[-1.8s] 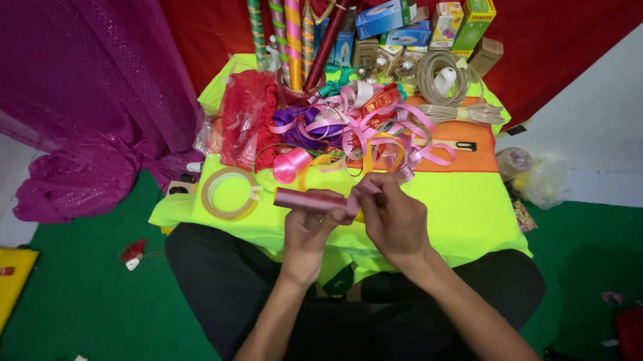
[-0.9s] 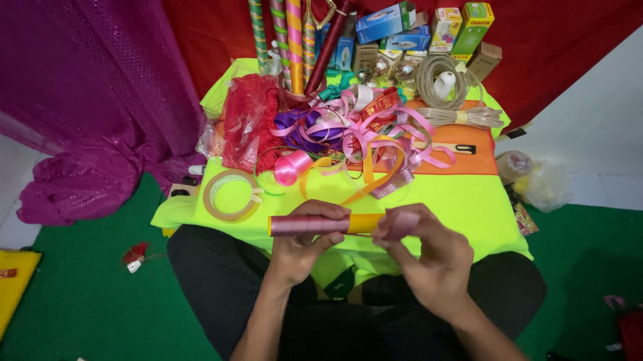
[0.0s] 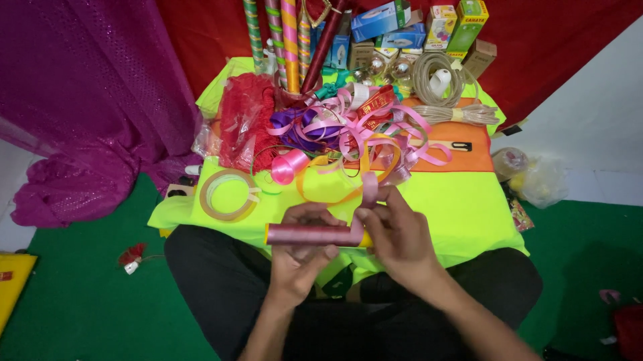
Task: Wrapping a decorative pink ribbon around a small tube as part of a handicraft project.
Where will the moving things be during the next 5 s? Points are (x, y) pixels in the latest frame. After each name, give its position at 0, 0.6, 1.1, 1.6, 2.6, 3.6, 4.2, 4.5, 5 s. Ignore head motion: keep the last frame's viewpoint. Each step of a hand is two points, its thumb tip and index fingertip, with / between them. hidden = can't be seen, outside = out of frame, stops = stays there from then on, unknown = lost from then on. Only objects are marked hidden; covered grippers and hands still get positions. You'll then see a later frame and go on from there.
yellow tube wrapped in mauve ribbon: (325, 236) (326, 224) (328, 237) (324, 244) (325, 225) (321, 253) (314, 241) (322, 246) (322, 251)
mauve satin ribbon: (338, 233) (327, 225) (333, 236) (330, 242) (322, 226) (321, 252) (306, 242) (306, 248) (310, 253)
left hand: (336, 253)/(323, 215) (334, 233)/(326, 212) (339, 250)/(333, 229) (338, 259)/(331, 235) (339, 236)/(335, 214) (342, 270)/(340, 243) (342, 250)/(331, 223) (345, 256)/(336, 235) (344, 262)/(336, 235)
right hand: (362, 221)/(366, 208) (376, 262)/(376, 252) (384, 229)/(386, 219) (358, 224)/(354, 216) (357, 285)/(351, 275) (366, 237)/(364, 233) (362, 257)/(365, 252) (371, 274)/(371, 262) (368, 254)/(369, 246)

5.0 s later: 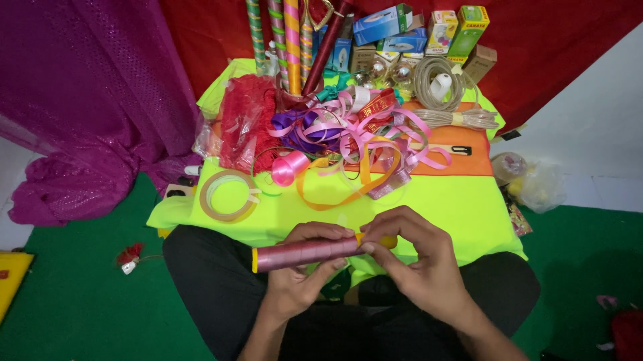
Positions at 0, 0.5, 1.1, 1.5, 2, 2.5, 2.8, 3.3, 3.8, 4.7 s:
yellow tube wrapped in mauve ribbon: (321, 251) (320, 246) (311, 238) (304, 241) (304, 234) (305, 227) (303, 226) (305, 231) (295, 227) (190, 178)
mauve satin ribbon: (309, 253) (309, 244) (300, 234) (293, 239) (293, 232) (292, 223) (290, 223) (291, 227) (281, 223) (170, 178)
left hand: (343, 261)/(336, 235) (340, 263)/(329, 227) (337, 262)/(330, 232) (334, 257)/(329, 241) (334, 250)/(327, 230) (331, 244)/(321, 217) (328, 245)/(319, 220) (331, 247)/(323, 224) (320, 241)/(316, 225) (217, 180)/(206, 167)
right hand: (367, 254)/(368, 246) (360, 256)/(362, 251) (340, 254)/(344, 248) (341, 252)/(342, 247) (339, 243)/(347, 232) (337, 235)/(346, 225) (340, 238)/(343, 221) (339, 238)/(347, 222) (326, 235)/(333, 222) (266, 194)/(266, 191)

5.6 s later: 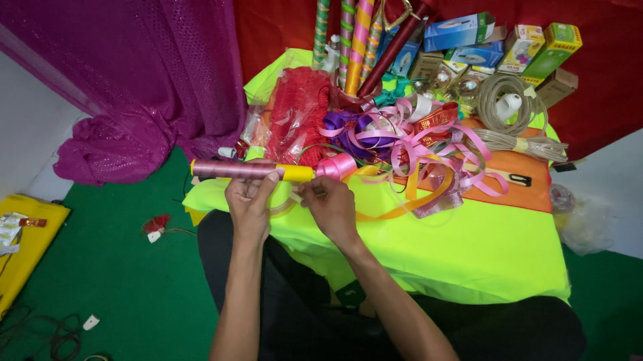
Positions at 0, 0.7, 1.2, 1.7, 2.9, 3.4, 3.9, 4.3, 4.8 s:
yellow tube wrapped in mauve ribbon: (252, 171) (258, 173) (285, 196) (286, 197) (300, 197) (303, 199) stops
mauve satin ribbon: (235, 169) (243, 172) (275, 194) (278, 195) (288, 193) (292, 195) stops
left hand: (277, 174)/(268, 163) (290, 178)/(282, 167) (324, 208)/(319, 192) (327, 211)/(321, 197) (333, 217)/(327, 193) (348, 222)/(333, 196) (350, 218)/(338, 201) (351, 217)/(342, 200) (348, 212)/(337, 192)
right hand: (302, 191)/(302, 191) (341, 203)/(342, 196) (339, 208)/(335, 203) (341, 207)/(337, 203) (348, 212)/(349, 205) (355, 210)/(356, 206) (360, 208)/(359, 206) (360, 204)/(362, 204) (347, 197)/(345, 184)

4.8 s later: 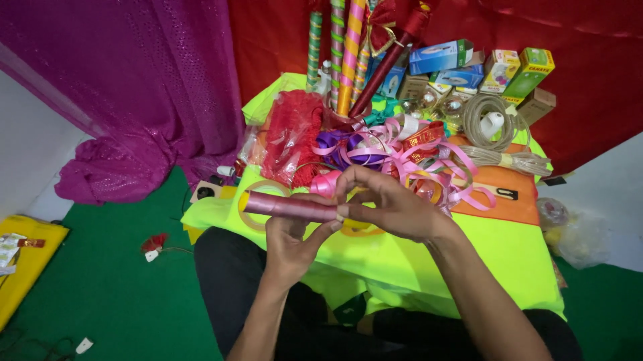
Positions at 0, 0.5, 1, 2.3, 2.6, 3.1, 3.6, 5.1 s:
yellow tube wrapped in mauve ribbon: (302, 210) (301, 203) (299, 196) (310, 184) (312, 178) (318, 175) (324, 171) (332, 168)
mauve satin ribbon: (292, 208) (292, 202) (292, 196) (301, 182) (301, 175) (307, 172) (308, 167) (320, 165)
left hand: (341, 223)/(330, 205) (344, 217)/(329, 199) (343, 209)/(329, 192) (352, 192)/(337, 174) (348, 191)/(334, 165) (350, 191)/(338, 168) (352, 189)/(338, 165) (355, 188)/(351, 160)
right hand: (340, 209)/(338, 197) (343, 193)/(343, 175) (340, 197)/(335, 170) (348, 179)/(357, 153) (359, 171)/(359, 153) (355, 179)/(364, 155) (364, 186)/(360, 156) (365, 191)/(370, 166)

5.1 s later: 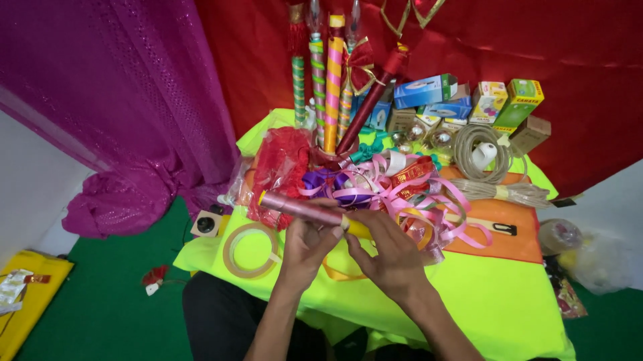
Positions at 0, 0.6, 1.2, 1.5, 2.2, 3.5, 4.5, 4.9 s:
yellow tube wrapped in mauve ribbon: (314, 214) (315, 208) (306, 213) (305, 210) (310, 206) (312, 200) (275, 174) (276, 171)
mauve satin ribbon: (302, 210) (304, 204) (297, 211) (294, 207) (299, 203) (304, 198) (258, 172) (259, 169)
left hand: (340, 233)/(335, 204) (342, 226)/(336, 206) (340, 230)/(331, 212) (339, 226)/(329, 205) (343, 221)/(328, 195) (344, 214)/(339, 200) (302, 177)/(291, 169) (302, 175)/(292, 166)
right hand: (349, 238)/(352, 214) (351, 233)/(349, 208) (347, 230)/(340, 214) (342, 226)/(338, 208) (351, 220)/(343, 204) (355, 223)/(352, 201) (396, 178)/(390, 173) (368, 168)/(367, 162)

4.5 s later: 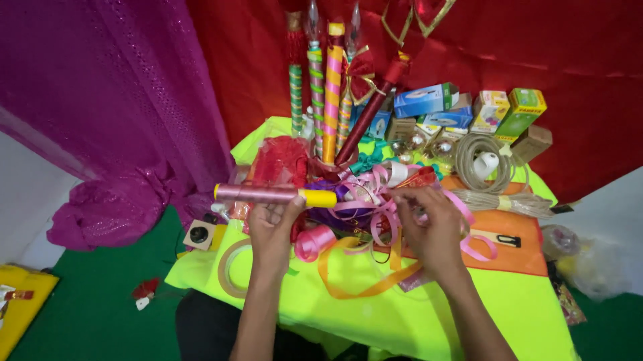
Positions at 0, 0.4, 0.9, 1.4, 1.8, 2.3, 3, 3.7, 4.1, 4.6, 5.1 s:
long light pink ribbon: (432, 206) (425, 215) (405, 209) (405, 212) (401, 217) (405, 218) (458, 167) (422, 230) (423, 222) (452, 207) (402, 227)
left hand: (303, 199)/(291, 191) (303, 196)/(291, 188) (301, 199)/(292, 189) (299, 193)/(289, 184) (298, 196)/(288, 187) (302, 195)/(291, 184) (308, 210)/(295, 185) (305, 216)/(291, 194) (306, 217)/(293, 195) (308, 215)/(296, 192) (296, 212)/(281, 190)
right hand: (398, 200)/(392, 195) (368, 188)/(366, 182) (380, 168)/(376, 159) (384, 168)/(381, 159) (406, 189)/(400, 182) (405, 216)/(396, 210) (467, 140)/(465, 130) (428, 232)/(410, 234) (435, 222)/(427, 212) (479, 169)/(472, 161) (393, 230)/(381, 204)

